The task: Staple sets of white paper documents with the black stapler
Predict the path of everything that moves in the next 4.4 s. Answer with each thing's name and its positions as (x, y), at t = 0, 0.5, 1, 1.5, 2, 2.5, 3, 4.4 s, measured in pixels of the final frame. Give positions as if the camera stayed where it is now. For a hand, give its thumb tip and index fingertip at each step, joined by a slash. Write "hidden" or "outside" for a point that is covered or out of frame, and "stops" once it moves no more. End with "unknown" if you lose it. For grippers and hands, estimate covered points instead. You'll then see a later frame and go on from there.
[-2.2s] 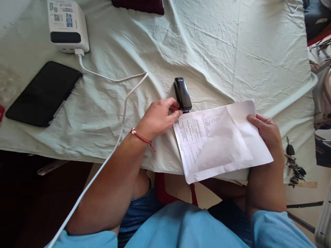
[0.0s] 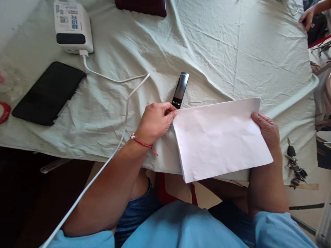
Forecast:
stack of white paper sheets: (221, 140) (210, 137) (209, 135) (211, 136) (212, 151) (217, 152) (227, 127) (223, 112)
black stapler: (180, 90) (180, 90) (181, 87) (181, 89) (180, 100) (180, 99) (180, 92) (180, 92)
left hand: (176, 112)/(179, 115) (168, 103)/(171, 99) (167, 98)/(178, 85) (169, 103)/(182, 94) (173, 98)/(179, 96) (185, 110)/(176, 103) (198, 131)/(191, 104) (195, 118)/(179, 128)
right hand: (249, 115)/(246, 113) (239, 123)/(239, 124) (238, 122)/(240, 122) (242, 121)/(240, 121) (240, 127)/(242, 128) (250, 125)/(251, 125) (251, 119)/(254, 121) (247, 113)/(248, 111)

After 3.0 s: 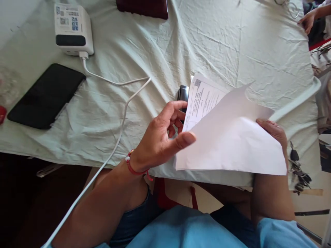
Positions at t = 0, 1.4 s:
stack of white paper sheets: (230, 131) (226, 116)
left hand: (203, 139)/(193, 108) (197, 122)/(181, 132)
right hand: (254, 122)/(257, 125) (250, 116)/(251, 114)

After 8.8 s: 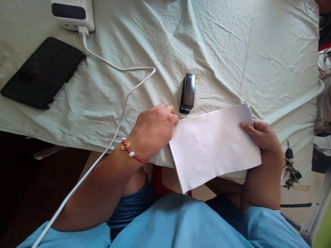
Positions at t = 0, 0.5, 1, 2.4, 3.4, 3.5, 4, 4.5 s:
stack of white paper sheets: (216, 146) (216, 147) (220, 138) (215, 146) (217, 140) (219, 138) stops
left hand: (174, 120)/(172, 129) (171, 119)/(173, 124) (179, 118)/(171, 125) (181, 108)/(177, 117) (179, 108)/(176, 115) (180, 105)/(178, 111) (180, 104)/(180, 110) (181, 105)/(180, 108)
right hand: (239, 124)/(237, 127) (241, 124)/(238, 125) (255, 119)/(256, 119) unknown

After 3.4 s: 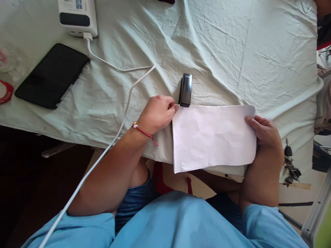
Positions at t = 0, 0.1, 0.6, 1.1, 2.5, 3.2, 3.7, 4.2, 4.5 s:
stack of white paper sheets: (214, 137) (216, 136) (218, 135) (218, 135) (204, 150) (215, 147) (209, 142) (221, 132) (219, 130)
left hand: (177, 107)/(174, 114) (178, 104)/(176, 110) (178, 103)/(178, 109) (179, 104)/(178, 107) (185, 112)/(179, 113) (182, 123)/(182, 111) (190, 108)/(178, 117) (193, 120)/(178, 125) (185, 133)/(177, 133)
right hand: (244, 119)/(242, 119) (245, 118)/(244, 118) (246, 118)/(245, 117) (245, 119)/(245, 118) (243, 145)/(239, 144) (260, 144)/(259, 149) (247, 142)/(248, 139) (256, 141)/(254, 147) (256, 140)/(254, 149)

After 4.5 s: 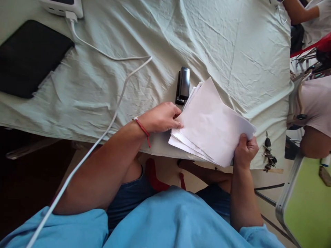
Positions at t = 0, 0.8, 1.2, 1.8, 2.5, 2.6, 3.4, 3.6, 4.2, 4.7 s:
stack of white paper sheets: (212, 125) (213, 125) (213, 125) (213, 124) (215, 125) (215, 124) (214, 128) (223, 124) (242, 136) (226, 129)
left hand: (182, 127)/(174, 126) (178, 121)/(172, 125) (178, 120)/(171, 125) (177, 124)/(174, 129) (172, 121)/(170, 127) (172, 120)/(170, 127) (192, 103)/(177, 117) (187, 112)/(175, 114) (194, 126)/(187, 125) (200, 114)/(191, 112)
right hand: (244, 133)/(242, 141) (246, 133)/(242, 139) (246, 133)/(241, 136) (246, 133)/(241, 134) (247, 133)/(242, 133) (248, 133)/(242, 134) (242, 137)/(243, 136) (259, 136)/(262, 134) (278, 143)/(281, 140) (267, 138)/(271, 134)

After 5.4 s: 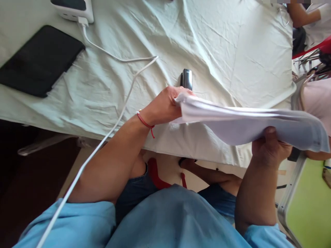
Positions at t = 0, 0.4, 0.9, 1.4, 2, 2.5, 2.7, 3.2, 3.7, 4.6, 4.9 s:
stack of white paper sheets: (248, 124) (246, 125) (235, 127) (236, 107) (208, 144) (205, 145) (205, 146) (208, 140) (207, 136) (212, 131) (211, 139)
black stapler: (187, 81) (187, 81) (187, 81) (187, 81) (187, 81) (187, 81) (187, 81) (187, 81) (187, 81) (187, 83) (185, 89)
left hand: (197, 109)/(197, 108) (195, 108)/(194, 110) (190, 109)/(193, 111) (194, 111)/(190, 113) (179, 103)/(183, 104) (181, 113)/(180, 119) (178, 114)/(182, 116) (181, 106)/(181, 111) (176, 105)/(177, 111) (173, 98)/(186, 93) (176, 93)/(188, 97)
right hand: (265, 127)/(274, 128) (250, 129)/(255, 126) unknown

